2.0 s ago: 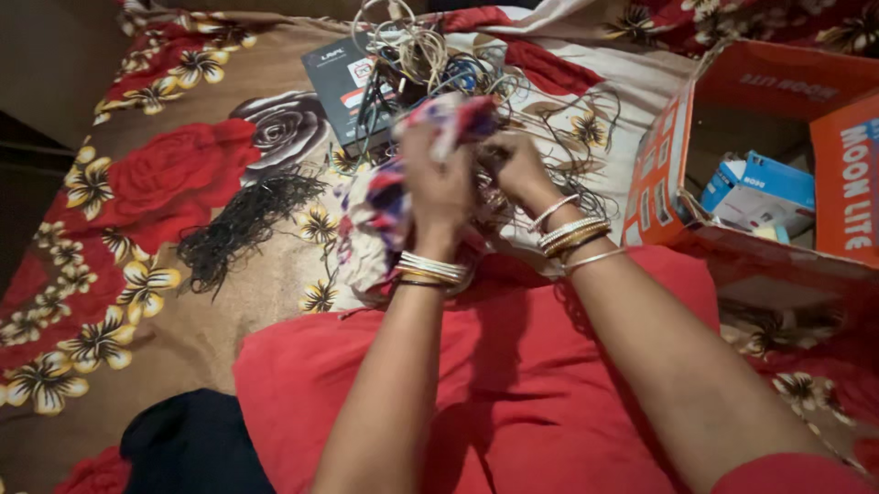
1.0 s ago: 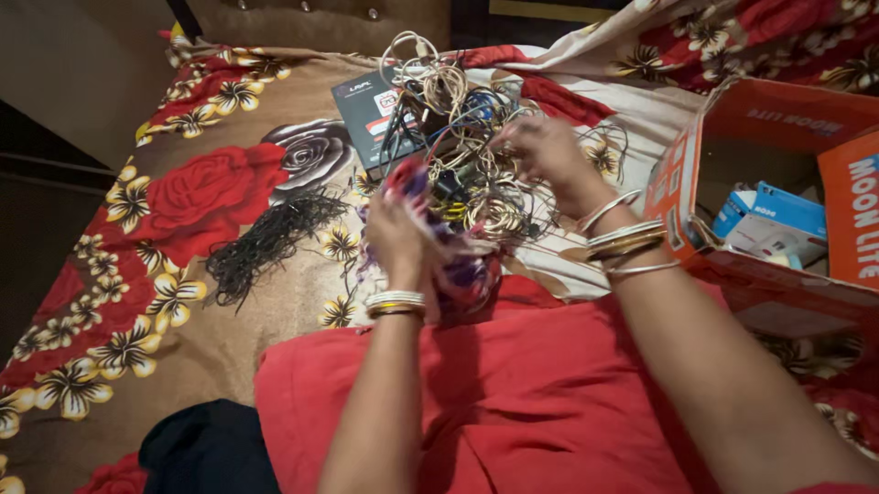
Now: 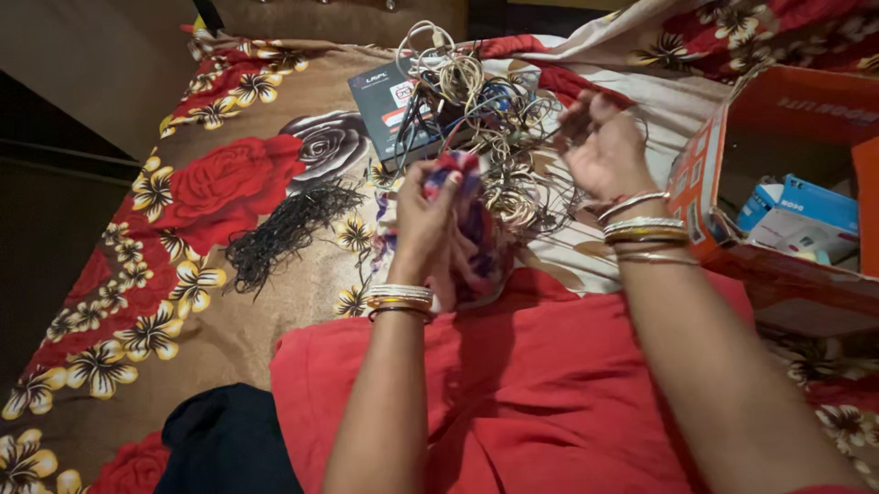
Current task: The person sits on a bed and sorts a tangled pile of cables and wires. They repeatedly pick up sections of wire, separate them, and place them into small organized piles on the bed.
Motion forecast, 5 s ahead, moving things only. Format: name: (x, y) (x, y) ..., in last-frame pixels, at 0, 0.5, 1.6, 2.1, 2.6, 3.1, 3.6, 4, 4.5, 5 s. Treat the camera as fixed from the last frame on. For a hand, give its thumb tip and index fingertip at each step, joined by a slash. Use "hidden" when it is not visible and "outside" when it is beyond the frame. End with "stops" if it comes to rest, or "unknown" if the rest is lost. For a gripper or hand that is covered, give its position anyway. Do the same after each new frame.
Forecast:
white cloth with purple and red pattern: (460, 233) (460, 233) (462, 259) (440, 249) (440, 219) (447, 223) (437, 228) (433, 220) (424, 219) (430, 227)
left hand: (458, 177)/(452, 169) (453, 163)/(453, 151) (404, 176)/(403, 166) (477, 256)/(427, 213) (506, 161)/(494, 131) (430, 171)/(411, 143) (461, 179)/(441, 166) (494, 181)/(482, 187) (481, 172)/(472, 158) (505, 144)/(499, 133)
right hand: (600, 98)/(586, 98) (566, 80)/(542, 87) (570, 107)/(555, 116) (531, 135)/(520, 127) (515, 155)/(500, 153) (524, 131)/(517, 136) (526, 130)/(520, 132) (502, 184)/(488, 176) (502, 134)/(492, 128) (496, 136)/(489, 122)

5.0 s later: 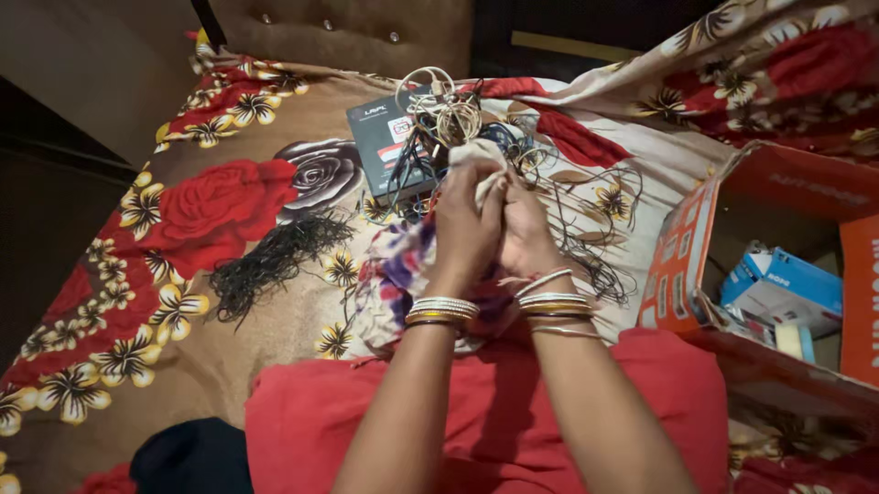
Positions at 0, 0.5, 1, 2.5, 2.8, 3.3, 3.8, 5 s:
white cloth with purple and red pattern: (419, 261) (428, 265) (456, 260) (465, 270) (461, 273) (462, 273) (462, 285) (456, 256)
thin black wire: hidden hidden (483, 135) (519, 161) (537, 145) hidden hidden (564, 182)
left hand: (496, 185)/(491, 174) (482, 172)/(470, 158) (440, 186)/(422, 172) (489, 191)/(493, 182) (476, 222)/(476, 212) (490, 211)/(485, 202) (485, 232)/(480, 207) (428, 192)/(415, 180)
right hand: (490, 174)/(483, 160) (521, 157)/(516, 145) (510, 89)/(505, 84) (546, 113)/(546, 95) (587, 86)/(587, 77) (593, 126)/(559, 159) (533, 160)/(505, 166) (621, 145)/(582, 126)

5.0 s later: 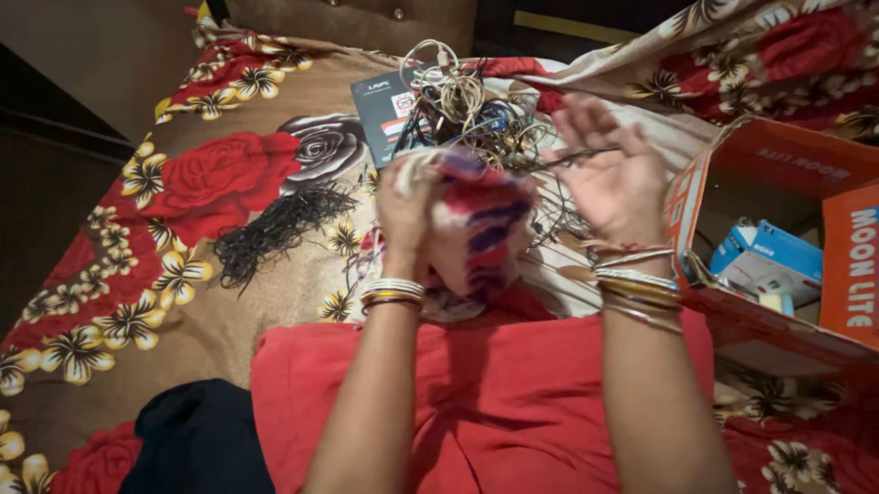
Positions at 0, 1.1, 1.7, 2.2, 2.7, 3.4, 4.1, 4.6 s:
white cloth with purple and red pattern: (460, 231) (433, 252) (461, 266) (458, 265) (440, 259) stops
thin black wire: (570, 158) hidden (578, 155) (579, 153) (495, 165) (459, 158) (452, 158) (324, 173)
left hand: (433, 167)/(420, 154) (503, 174)/(492, 171) (462, 196)/(456, 200) (459, 202)/(443, 192) (474, 165)/(477, 160) (437, 150)/(440, 152) (415, 178)/(424, 204) (287, 192)/(284, 192)
right hand: (628, 122)/(590, 100) (524, 142)/(493, 151) (663, 125)/(654, 101) (633, 118)/(615, 102) (517, 157)/(487, 180) (515, 150)/(508, 167) (512, 106)/(509, 110) (375, 136)/(376, 142)

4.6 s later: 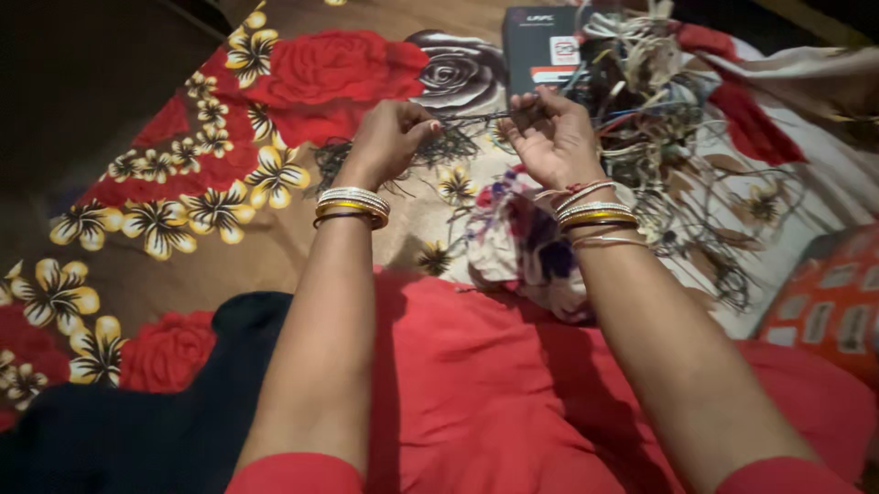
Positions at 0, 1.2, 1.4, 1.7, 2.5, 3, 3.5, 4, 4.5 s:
thin black wire: (474, 117) (402, 150) hidden hidden hidden hidden hidden hidden hidden
thin black wire: hidden hidden hidden hidden (719, 240) (711, 251) (733, 253) (708, 235) (695, 228)
left hand: (433, 129)/(425, 127) (348, 163)/(353, 136) (390, 158)/(388, 121) (510, 167)/(512, 142) (698, 270)/(702, 242) (704, 272)/(717, 248) (713, 263)/(725, 244) (692, 244)/(680, 234) (576, 184)/(587, 190)
right hand: (543, 89)/(540, 95) (464, 133)/(457, 140) (476, 135)/(469, 142) (521, 147)/(506, 150) (701, 245)/(686, 241) (709, 257)/(706, 250) (687, 249)/(681, 244) (742, 231)/(752, 220) (794, 233)/(780, 212)

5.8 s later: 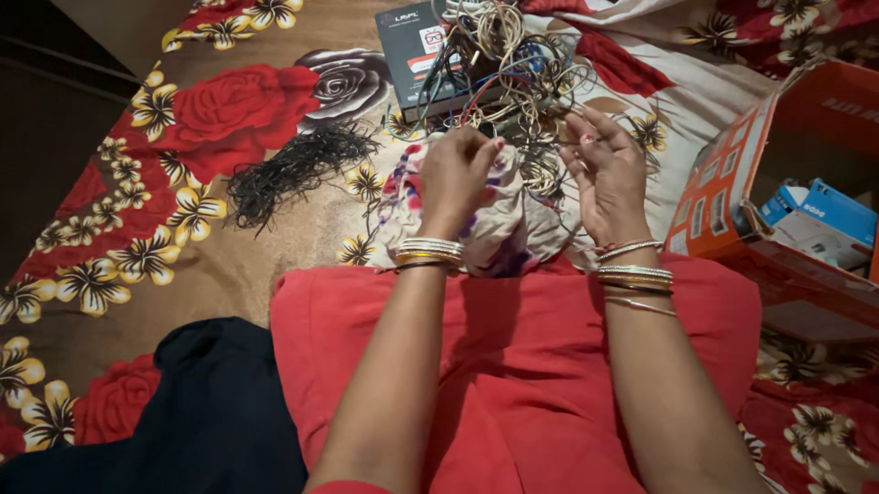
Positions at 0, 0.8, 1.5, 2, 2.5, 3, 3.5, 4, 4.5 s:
white cloth with purple and red pattern: (478, 213) (478, 213) (471, 183) (467, 175) (483, 190) (485, 163) (483, 204) stops
thin black wire: (538, 141) (522, 164) (541, 161) (528, 164) (528, 157) (528, 150) (528, 143) (494, 144) (477, 145)
left hand: (497, 142)/(488, 155) (471, 127)/(466, 121) (504, 163)/(479, 137) (438, 134)/(414, 121) (487, 150)/(486, 117) (532, 176)/(547, 131) (504, 169)/(496, 114) (428, 118)/(427, 118) (383, 101)/(381, 102)
right hand: (587, 140)/(588, 114) (549, 137)/(541, 142) (532, 159)/(529, 159) (534, 166)/(517, 166) (527, 162)/(513, 152) (557, 136)/(540, 116) (534, 128)/(529, 130) (529, 164)/(522, 167) (516, 172)/(521, 170)

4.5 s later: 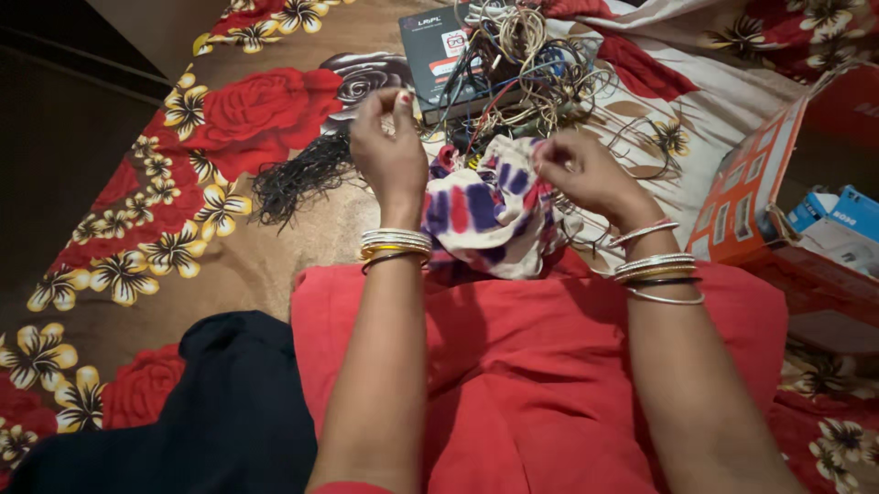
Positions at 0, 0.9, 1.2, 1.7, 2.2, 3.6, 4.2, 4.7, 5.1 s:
thin black wire: (494, 140) (540, 122) (526, 130) (506, 127) (463, 123) (308, 146) hidden hidden hidden
left hand: (404, 95)/(402, 96) (534, 124)/(536, 136) (504, 132)/(512, 134) (433, 116)/(443, 113) (479, 136)/(476, 137) (279, 147)/(288, 136) (295, 164)/(289, 145) (351, 145)/(337, 111) (472, 144)/(474, 110)
right hand: (532, 167)/(537, 166) (550, 108)/(550, 107) (553, 119)/(550, 122) (569, 125)/(583, 106) (470, 117)/(466, 120) (330, 143)/(332, 142) (335, 149)/(337, 147) (365, 122)/(372, 114) (484, 120)/(485, 117)

